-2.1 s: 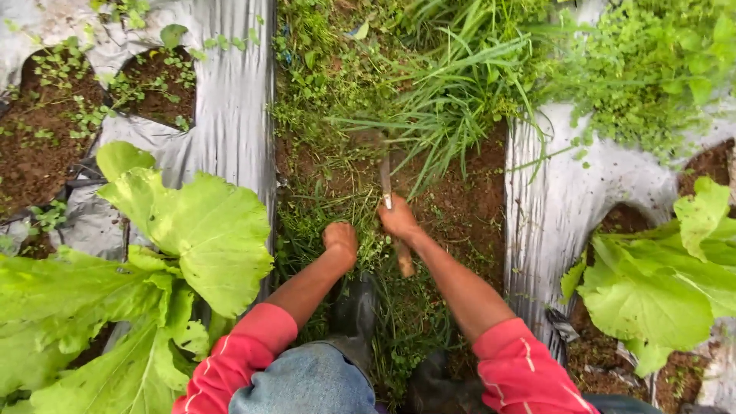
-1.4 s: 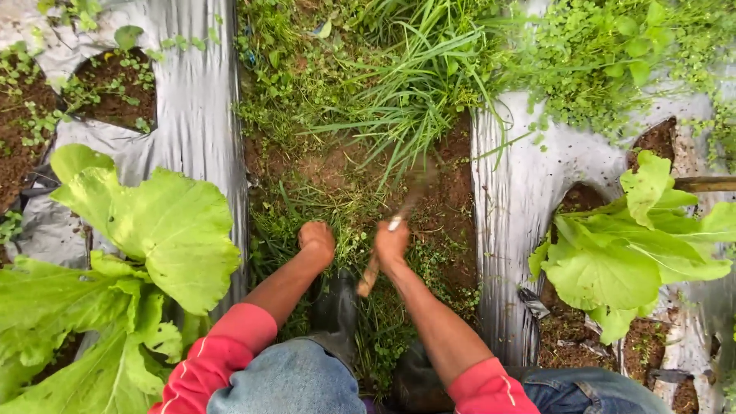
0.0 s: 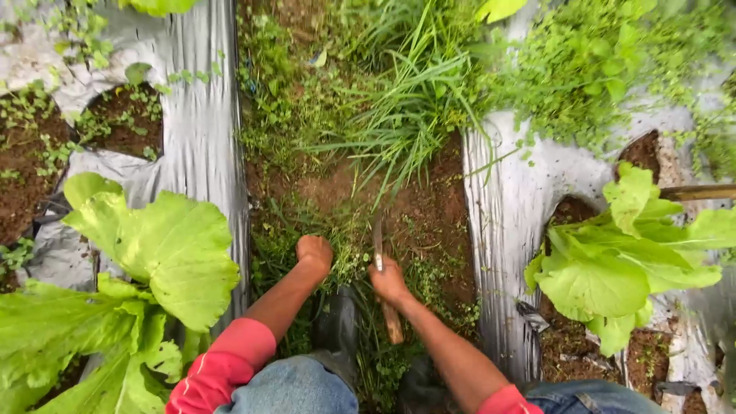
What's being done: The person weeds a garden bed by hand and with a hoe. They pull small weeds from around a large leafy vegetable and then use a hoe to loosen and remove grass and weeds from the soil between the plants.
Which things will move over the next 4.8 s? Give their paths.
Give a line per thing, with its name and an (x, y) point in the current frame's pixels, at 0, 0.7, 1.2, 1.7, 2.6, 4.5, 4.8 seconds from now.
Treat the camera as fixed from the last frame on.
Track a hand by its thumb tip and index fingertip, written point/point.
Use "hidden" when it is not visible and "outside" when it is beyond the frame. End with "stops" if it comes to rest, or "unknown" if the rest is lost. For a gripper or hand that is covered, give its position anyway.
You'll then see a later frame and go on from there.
wooden-handled hand hoe: (378, 262) (383, 267) (381, 291) (398, 265) (403, 280) stops
left hand: (317, 256)/(315, 262) (338, 261)/(340, 213) (335, 244)/(344, 212) (388, 258)/(372, 218) (435, 215)/(421, 186) (493, 13)/(503, 14) (531, 177)/(528, 157)
right hand: (366, 266)/(372, 259) (375, 273)/(376, 268) (374, 301)/(373, 302) (394, 278)/(400, 269) (421, 303)/(416, 297) (506, 256)/(499, 248) (576, 167)/(598, 153)

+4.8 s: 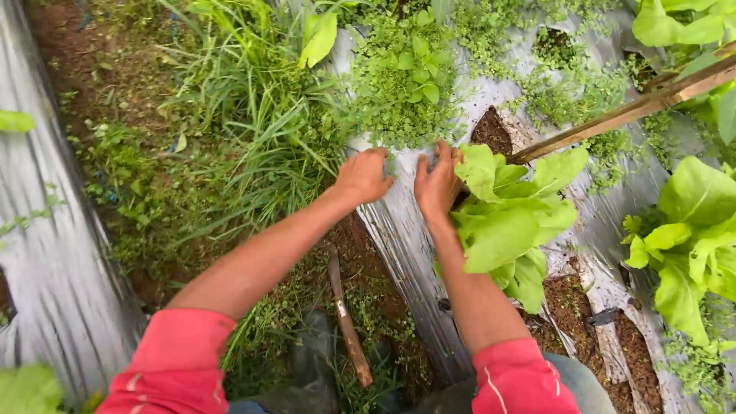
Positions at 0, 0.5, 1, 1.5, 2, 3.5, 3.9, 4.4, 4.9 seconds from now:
bunch of small green weeds: (403, 101) (403, 101) (406, 90) (390, 91) (453, 108) (425, 79) (401, 81) (395, 76) (387, 90)
left hand: (392, 180)/(385, 163) (385, 129)/(384, 120) (378, 137)/(381, 116) (366, 137)/(375, 107) (363, 141)/(363, 112) (353, 119)/(353, 102) (361, 140)/(358, 117) (362, 140)/(357, 112) (359, 145)/(355, 118)
right hand: (423, 159)/(436, 140) (433, 129)/(434, 117) (423, 130)/(431, 104) (395, 135)/(398, 116) (432, 127)/(442, 120) (408, 128)/(419, 102) (402, 135)/(419, 100) (404, 122)/(407, 106) (407, 139)/(417, 126)

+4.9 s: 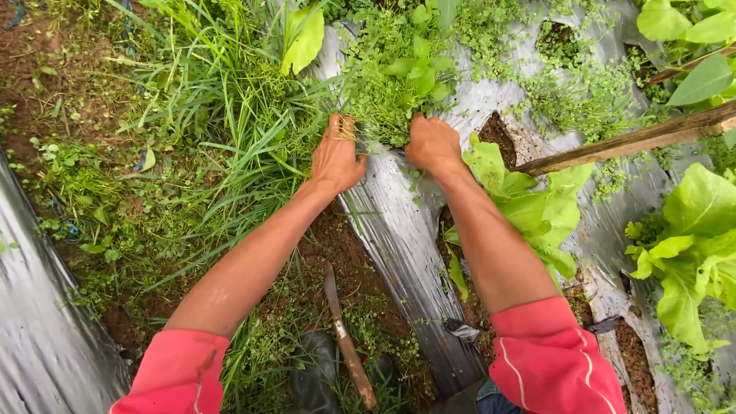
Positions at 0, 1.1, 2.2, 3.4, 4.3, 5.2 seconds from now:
bunch of small green weeds: (389, 101) (378, 93) (392, 77) (404, 97) (402, 81) (376, 92)
left hand: (360, 164)/(354, 133) (374, 158)/(367, 141) (354, 138)/(348, 100) (372, 105)/(369, 97) (371, 115)/(367, 113) (336, 92)/(347, 95)
right hand: (410, 153)/(421, 137) (394, 145)/(393, 112) (396, 122)/(393, 109) (418, 140)/(416, 110) (426, 126)/(442, 83) (397, 144)/(390, 110)

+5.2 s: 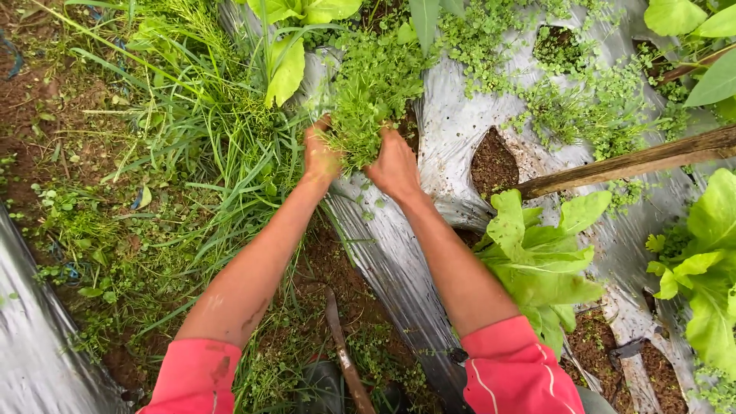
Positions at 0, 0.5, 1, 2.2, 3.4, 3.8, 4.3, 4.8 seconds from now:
bunch of small green weeds: (361, 117) (366, 116) (371, 103) (434, 109) (382, 101) (390, 98) (424, 103) (359, 94)
left hand: (320, 121)/(333, 121) (338, 149)/(329, 121) (356, 153)/(344, 119) (355, 145)/(356, 123) (351, 151)/(350, 124) (356, 145)/(353, 127) (357, 143)/(356, 123) (357, 146)/(341, 120)
right hand: (386, 169)/(378, 134) (385, 166)/(380, 133) (396, 149)/(401, 123) (415, 147)/(445, 126) (404, 150)/(412, 109) (403, 155)/(423, 111) (407, 144)/(431, 124) (392, 145)/(393, 111)

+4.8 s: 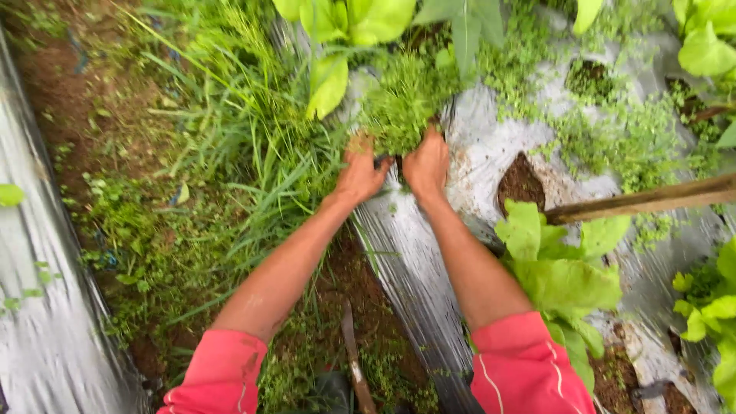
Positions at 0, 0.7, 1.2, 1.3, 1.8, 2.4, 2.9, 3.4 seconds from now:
bunch of small green weeds: (396, 113) (494, 116) (404, 124) (403, 125) (409, 128) (401, 129) (430, 120) (389, 131)
left hand: (391, 161)/(377, 135) (393, 163)/(393, 142) (375, 177)/(377, 135) (379, 175)/(375, 138) (384, 174)/(378, 134) (376, 187)/(380, 167) (375, 170)/(388, 148) (371, 185)/(367, 152)
right hand: (423, 163)/(427, 130) (460, 146)/(481, 150) (445, 166)/(434, 132) (446, 163)/(433, 132) (444, 167)/(439, 134) (433, 180)/(430, 143) (436, 164)/(438, 142) (430, 166)/(415, 151)

